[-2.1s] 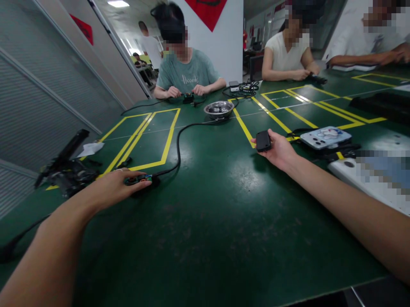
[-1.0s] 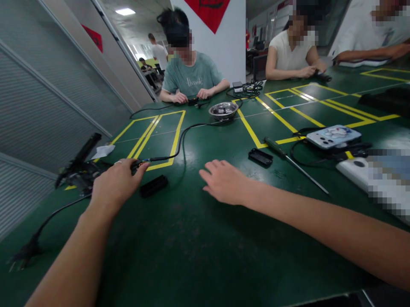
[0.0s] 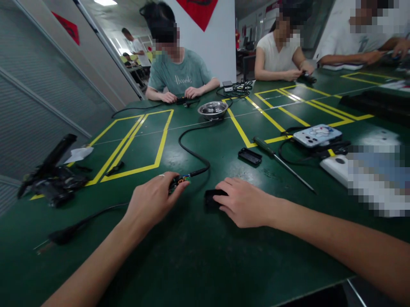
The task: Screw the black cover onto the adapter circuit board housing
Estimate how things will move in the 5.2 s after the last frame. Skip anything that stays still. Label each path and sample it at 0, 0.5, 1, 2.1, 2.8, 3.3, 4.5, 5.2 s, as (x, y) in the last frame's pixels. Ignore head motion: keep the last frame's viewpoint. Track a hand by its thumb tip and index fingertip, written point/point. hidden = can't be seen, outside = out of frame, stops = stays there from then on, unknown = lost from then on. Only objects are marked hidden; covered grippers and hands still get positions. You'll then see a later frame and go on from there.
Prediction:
black adapter cover: (250, 157) (250, 157) (250, 157) (250, 157) (250, 157) (247, 157) (246, 159) (230, 170)
black adapter housing base: (215, 200) (215, 210) (216, 211) (214, 206) (214, 208) stops
circuit board with power cable: (179, 182) (197, 190) (213, 200) (215, 201) stops
left hand: (187, 182)/(179, 179) (203, 195)/(198, 187) (218, 226)/(215, 189) (209, 216)/(213, 194) (196, 206)/(197, 206) (209, 195)/(203, 196) (209, 197)/(205, 200) (202, 217)/(204, 198)
right hand: (224, 208)/(216, 199) (221, 199)/(219, 188) (228, 195)/(223, 191) (233, 197)/(231, 198) (233, 189)/(233, 188) (248, 162)/(250, 156) (250, 163)/(247, 154) (236, 163)/(227, 161)

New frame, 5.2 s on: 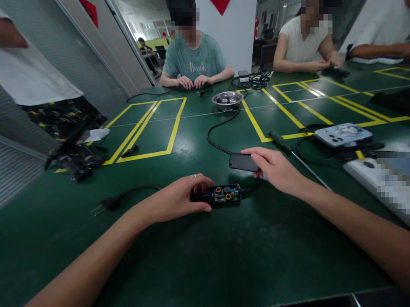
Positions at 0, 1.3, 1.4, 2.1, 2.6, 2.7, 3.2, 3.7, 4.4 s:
black adapter cover: (244, 162) (224, 191) (224, 191) (233, 191) (233, 188) stops
black adapter housing base: (225, 200) (225, 200) (225, 200) (233, 201) (235, 198) stops
green-handled screwdriver: (291, 153) (291, 153) (291, 153) (289, 149) (309, 133) (317, 129) (314, 130) (312, 130) (301, 140)
small black screw: hidden hidden (253, 150) (253, 150) (253, 150) (253, 150) (253, 150) (254, 151) (239, 180)
left hand: (213, 206)/(214, 188) (209, 201)/(209, 176) (220, 198)/(214, 159) (233, 209)/(239, 180) (223, 203)/(240, 191) stops
right hand: (252, 156)/(241, 153) (246, 167)/(243, 153) (269, 141)/(271, 137) (282, 145)/(284, 145) (309, 119)/(310, 124) (314, 119)/(319, 118) (306, 128)/(310, 122) (308, 126)/(310, 119) (301, 132)/(297, 132)

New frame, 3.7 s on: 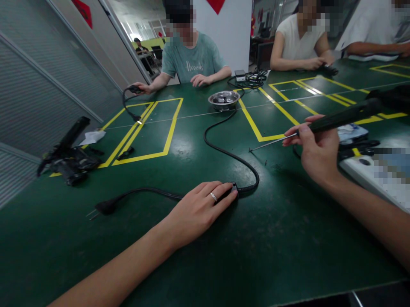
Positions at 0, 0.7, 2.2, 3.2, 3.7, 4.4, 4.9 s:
green-handled screwdriver: (307, 129) (297, 139) (299, 138) (294, 139) (294, 139) (297, 142) (295, 138)
small black screw: (250, 151) (235, 181) (235, 185) hidden hidden hidden hidden
right hand: (304, 125)/(305, 118) (296, 131)/(293, 131) (289, 134)/(289, 139) (301, 134)/(291, 126) (304, 130)/(293, 125) (301, 127)/(294, 131) (298, 124)/(299, 129)

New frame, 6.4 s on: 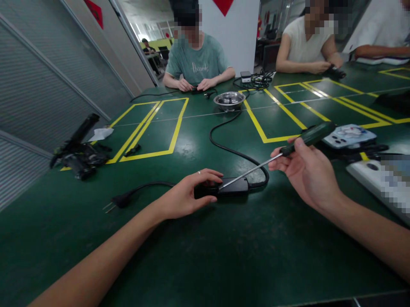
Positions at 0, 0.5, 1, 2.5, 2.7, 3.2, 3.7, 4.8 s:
left hand: (216, 199)/(224, 183) (215, 194)/(222, 185) (218, 190)/(221, 191) (222, 196)/(224, 183) (221, 197)/(224, 182) (221, 196)/(224, 182) (221, 197)/(224, 182) (230, 198)/(237, 179)
right hand: (295, 139)/(288, 142) (293, 141)/(285, 144) (294, 139)/(288, 144) (289, 149)/(283, 142) (287, 148)/(282, 147) (284, 149)/(280, 151) (282, 150)/(281, 151) (275, 153)/(280, 153)

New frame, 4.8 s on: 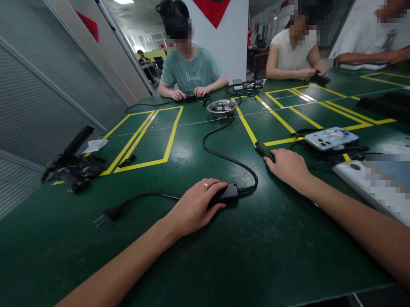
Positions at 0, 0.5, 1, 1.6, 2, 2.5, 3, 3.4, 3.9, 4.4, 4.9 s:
black adapter cover: (227, 191) (155, 165) (144, 165) (144, 165) (145, 165) (137, 161) (227, 195) (254, 161) (267, 153) (251, 138) (251, 152)
black adapter housing base: (229, 200) (157, 172) (146, 171) stops
circuit board with power cable: (225, 195) (154, 168) (144, 168) (145, 168) (146, 168) (145, 168) (145, 168) (148, 167) (145, 171) (127, 160) (124, 155)
left hand: (223, 205)/(229, 186) (161, 169)/(156, 158) (150, 170)/(147, 160) (150, 171)/(147, 161) (153, 170)/(148, 161) (148, 166)/(143, 157) (224, 209)/(228, 189) (164, 172)/(158, 159) (153, 175)/(148, 165) (141, 164)/(128, 159) (137, 159)/(120, 154)
right hand: (266, 158)/(271, 157) (268, 158)/(272, 156) (270, 156)/(275, 155) (269, 157)/(275, 151) (268, 157)/(275, 150) (269, 157)/(276, 150) (232, 209)/(226, 185) (263, 156)/(258, 153) (272, 143)/(258, 147) (251, 140)/(247, 139) (170, 175)/(167, 165)

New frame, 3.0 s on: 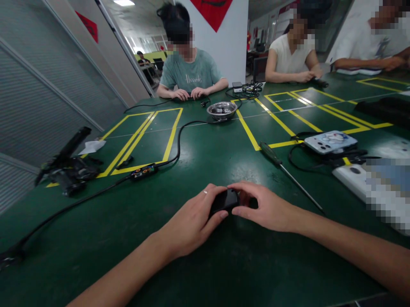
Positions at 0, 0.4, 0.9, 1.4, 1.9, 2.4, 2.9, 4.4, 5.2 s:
black adapter cover: (228, 199) (256, 164) (268, 156) (251, 141) (252, 155) (252, 155) (252, 155) (252, 155) (259, 150)
black adapter housing base: (144, 177) (144, 177) (144, 177) (144, 177) (144, 177) (190, 185) (221, 203) (219, 210) (219, 210)
circuit board with power cable: (143, 171) (147, 170) (143, 174) (126, 163) (123, 157) (154, 165) (206, 190) (219, 204) (219, 203)
left hand: (225, 213)/(229, 193) (163, 174)/(157, 162) (152, 178)/(147, 168) (139, 166)/(127, 161) (136, 161)/(118, 156) (166, 167)/(157, 162) (208, 199)/(202, 184) (199, 207)/(198, 207) (200, 206)/(198, 206)
right hand: (233, 213)/(226, 188) (264, 159)/(259, 156) (272, 146)/(259, 149) (252, 142)/(247, 142) (169, 178)/(167, 167) (199, 187)/(199, 188) (233, 209)/(230, 195) (240, 189)/(236, 183) (262, 154)/(260, 146)

